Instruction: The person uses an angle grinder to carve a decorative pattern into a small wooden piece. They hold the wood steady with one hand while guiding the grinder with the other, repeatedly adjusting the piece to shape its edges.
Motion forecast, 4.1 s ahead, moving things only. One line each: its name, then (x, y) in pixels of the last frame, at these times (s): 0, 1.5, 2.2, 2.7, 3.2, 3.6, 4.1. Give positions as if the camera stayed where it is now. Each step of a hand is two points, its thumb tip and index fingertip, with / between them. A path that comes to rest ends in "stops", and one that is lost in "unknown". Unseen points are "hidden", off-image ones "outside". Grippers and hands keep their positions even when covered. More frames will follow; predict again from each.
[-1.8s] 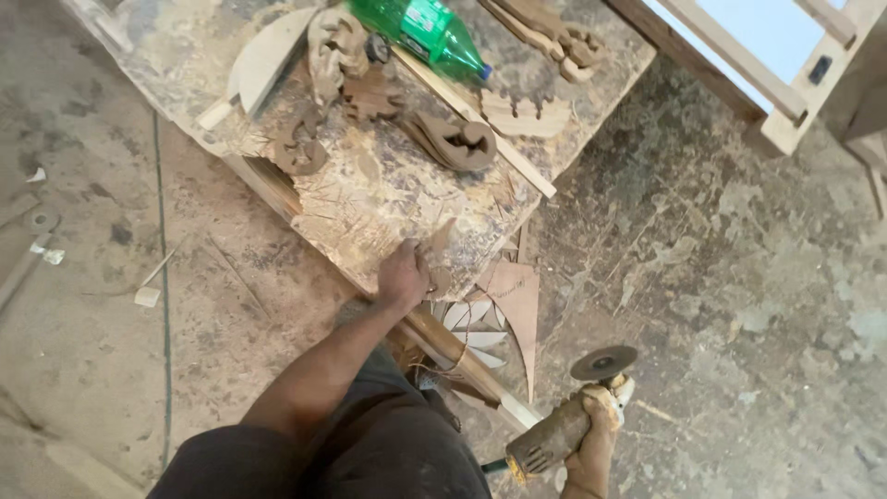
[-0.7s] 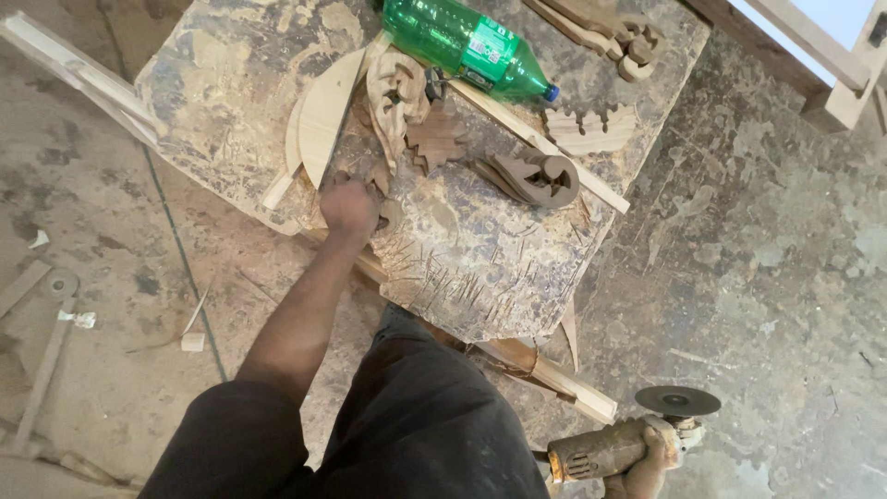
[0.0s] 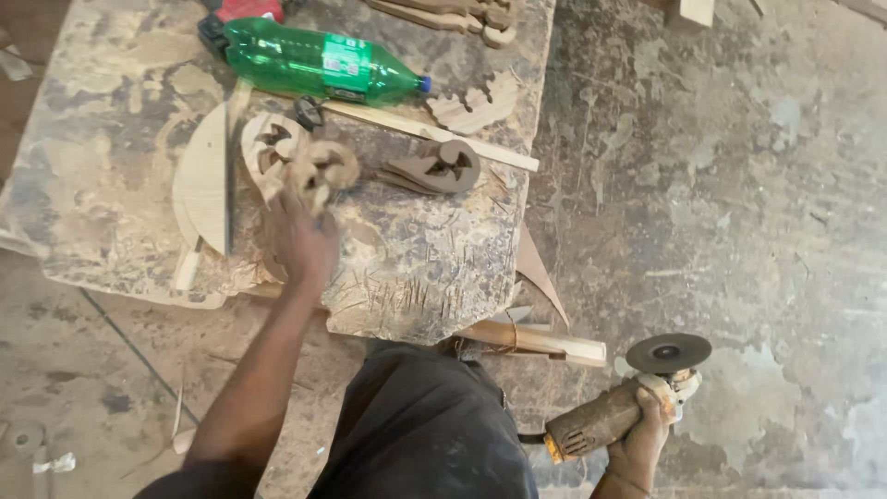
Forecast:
angle grinder: (619, 408) (730, 377) (703, 376) (664, 347) (628, 308) (616, 280) (611, 275)
pale carved wooden scroll: (319, 177) (483, 225) (475, 275) (515, 258) (521, 269) stops
left hand: (325, 222)/(288, 184) (524, 255)/(516, 241) (506, 292)/(474, 282) (532, 257)/(524, 244) (531, 251)/(529, 244) (526, 249)/(527, 241) (525, 246)/(524, 242)
right hand: (644, 394)/(641, 379) (745, 362)/(739, 347) (721, 361)/(715, 343) (665, 333)/(652, 321) (621, 310)/(601, 280) (609, 287)/(585, 259) (605, 284)/(581, 254)

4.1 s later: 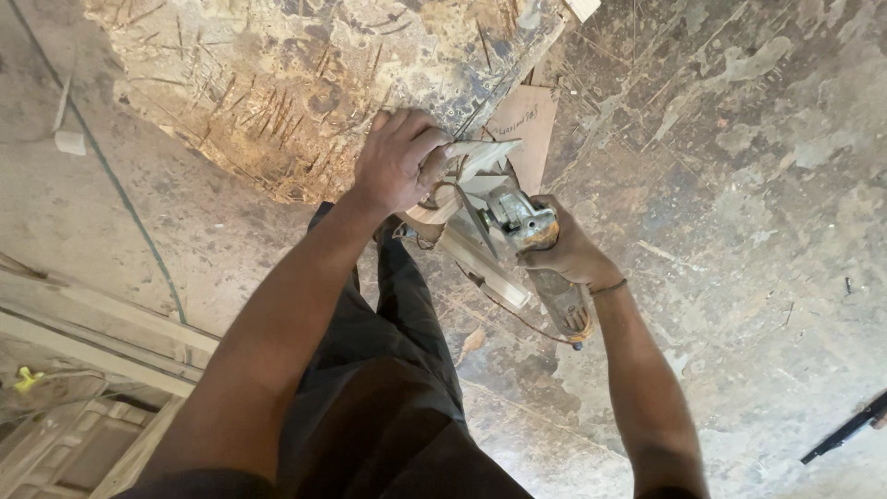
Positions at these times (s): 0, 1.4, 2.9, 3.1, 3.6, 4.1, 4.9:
angle grinder: (536, 256) (482, 300) (424, 320) (449, 306) (403, 321) (432, 317) (415, 320)
pale carved wooden scroll: (446, 172) (448, 179) (438, 190) (437, 192) (433, 186) (423, 189) (424, 182)
left hand: (442, 150)/(440, 142) (439, 157)/(439, 148) (427, 169)/(425, 157) (431, 176)/(425, 160) (427, 171)/(419, 158) (410, 169)/(405, 153) (411, 167)/(411, 148)
right hand: (519, 263)/(523, 205) (469, 297)/(491, 251) (419, 313)/(448, 282) (439, 300)/(469, 266) (400, 315)/(433, 285) (427, 307)/(448, 282) (413, 307)/(438, 279)

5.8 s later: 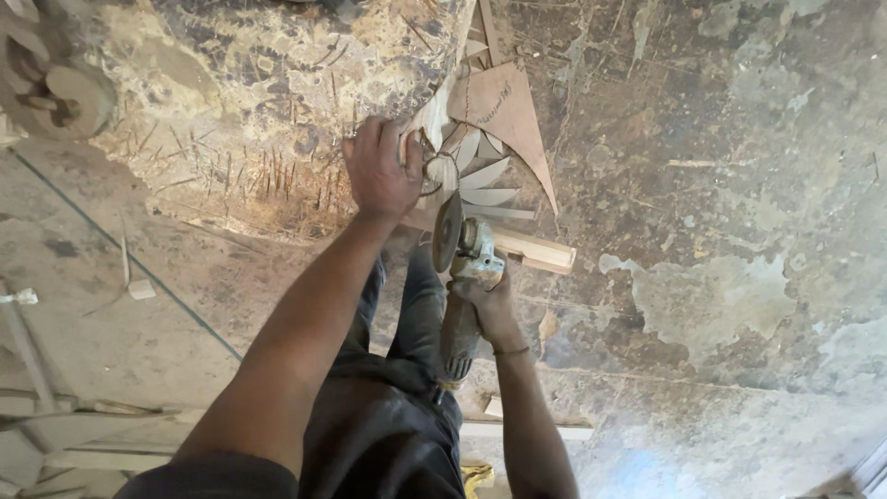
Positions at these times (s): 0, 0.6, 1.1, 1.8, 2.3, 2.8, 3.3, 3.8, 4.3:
angle grinder: (466, 291) (486, 265) (443, 315) (506, 261) (495, 264) (460, 304) (493, 256) (442, 310) (492, 278)
pale carved wooden scroll: (425, 141) (427, 148) (425, 152) (420, 172) (414, 170) (418, 172) (414, 171) (417, 168) (420, 165)
left hand: (414, 138)/(404, 123) (410, 141)/(402, 125) (404, 138)/(394, 129) (402, 117)/(385, 80) (394, 117)/(376, 79) (386, 129)/(361, 93) (387, 127)/(363, 91) (381, 129)/(354, 94) (409, 133)/(376, 95)
right hand: (457, 287)/(474, 250) (476, 262)/(495, 222) (443, 304)/(453, 278) (491, 258)/(501, 220) (481, 257)/(494, 213) (456, 293)/(462, 269) (482, 246)/(496, 206) (439, 297)/(446, 276) (486, 264)/(488, 245)

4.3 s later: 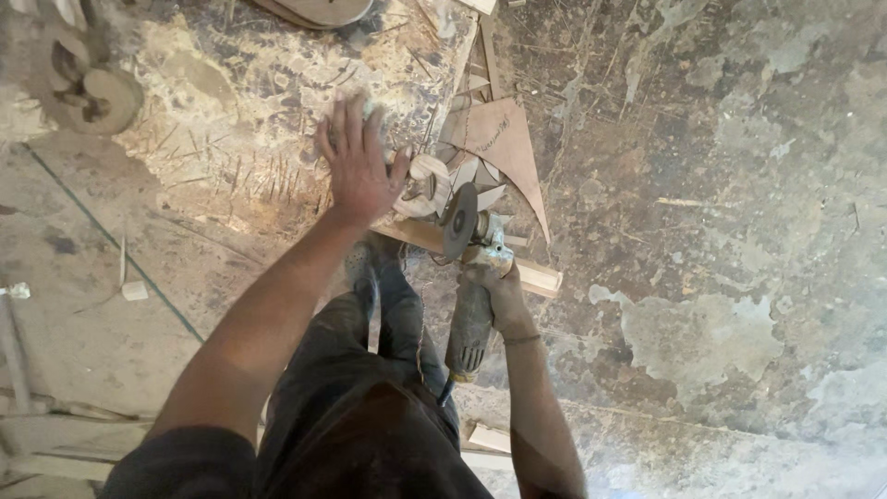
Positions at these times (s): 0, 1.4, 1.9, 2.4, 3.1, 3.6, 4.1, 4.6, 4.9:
angle grinder: (475, 288) (502, 238) (472, 276) (490, 243) (475, 294) (495, 245) (470, 274) (487, 281) (495, 244)
pale carved wooden scroll: (413, 177) (418, 167) (420, 162) (419, 164) (413, 173) (421, 165) (424, 160) (421, 169) (430, 165)
left hand: (405, 148)/(377, 112) (412, 155)/(396, 141) (413, 152)/(398, 149) (411, 150)/(394, 147) (396, 160)/(380, 150) (424, 158)/(414, 120) (423, 152)/(408, 114) (406, 152)/(397, 128) (422, 138)/(424, 114)
right hand: (470, 275)/(473, 258) (489, 226)/(501, 191) (466, 264)/(473, 240) (482, 231)/(491, 205) (472, 278)/(476, 258) (483, 232)/(490, 204) (462, 260)/(473, 235) (480, 266)/(486, 245) (485, 233)/(498, 202)

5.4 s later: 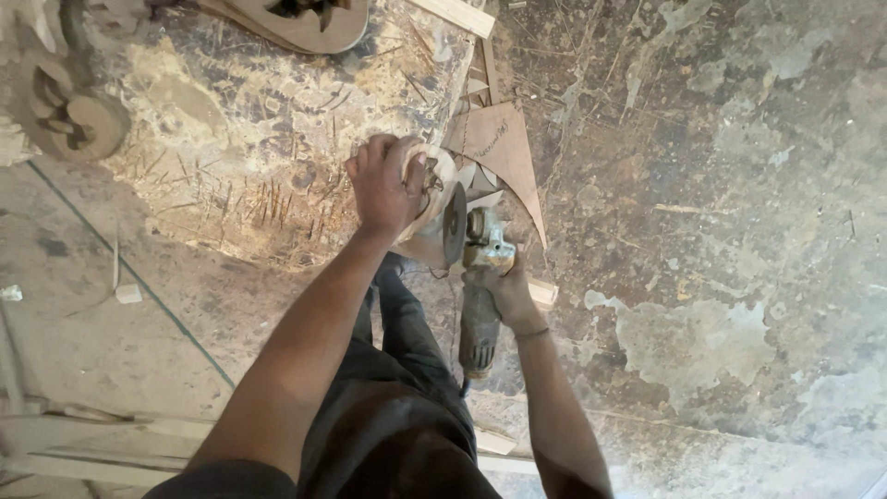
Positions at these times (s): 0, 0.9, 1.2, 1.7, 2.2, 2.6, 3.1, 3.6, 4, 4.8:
angle grinder: (481, 283) (499, 268) (499, 253) (463, 306) (455, 335) (459, 290) (445, 317) (453, 311) (448, 307) (474, 272)
left hand: (418, 161)/(414, 141) (428, 151)/(425, 139) (425, 144)/(420, 137) (421, 142)/(410, 132) stops
right hand: (471, 272)/(487, 236) (487, 260)/(500, 227) (486, 242)/(501, 205) (454, 297)/(470, 262) (446, 326)/(465, 288) (454, 278)/(468, 251) (435, 308)/(451, 275) (446, 302)/(463, 270) (439, 297)/(461, 264) (466, 261)/(480, 232)

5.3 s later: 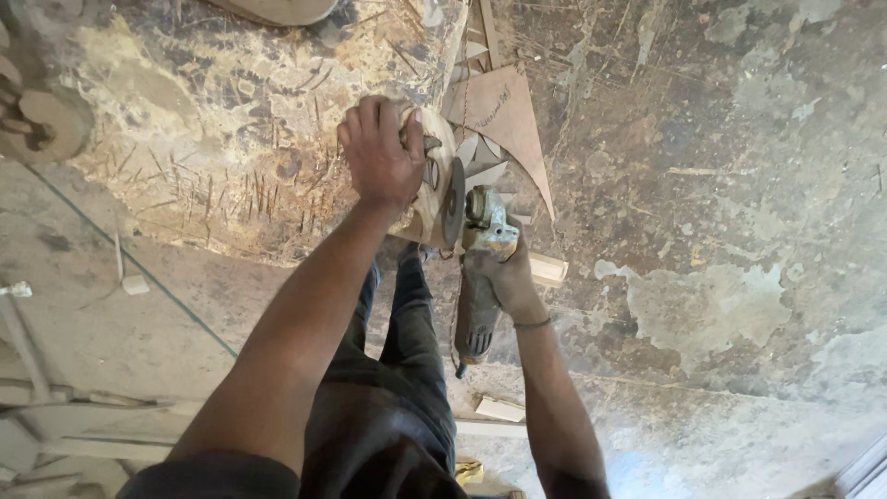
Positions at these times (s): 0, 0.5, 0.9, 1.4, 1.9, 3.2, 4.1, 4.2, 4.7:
angle grinder: (481, 269) (462, 336) (459, 287) (458, 336) (482, 344) (471, 307) (466, 317) (466, 319) (466, 311)
pale carved wooden scroll: (431, 166) (430, 169) (431, 170) (429, 169) (422, 177) (401, 177) stops
left hand: (414, 122)/(398, 107) (410, 125)/(394, 116) (412, 126)/(393, 115) (411, 122)/(392, 114) (400, 128)/(378, 124) (396, 133)/(355, 120) stops
right hand: (471, 258)/(490, 217) (449, 326)/(469, 282) (450, 278)/(463, 252) (447, 331)/(466, 284) (477, 328)/(489, 295) (464, 297)/(478, 261) (456, 307)/(473, 267) (456, 309)/(476, 268) (456, 298)/(471, 263)

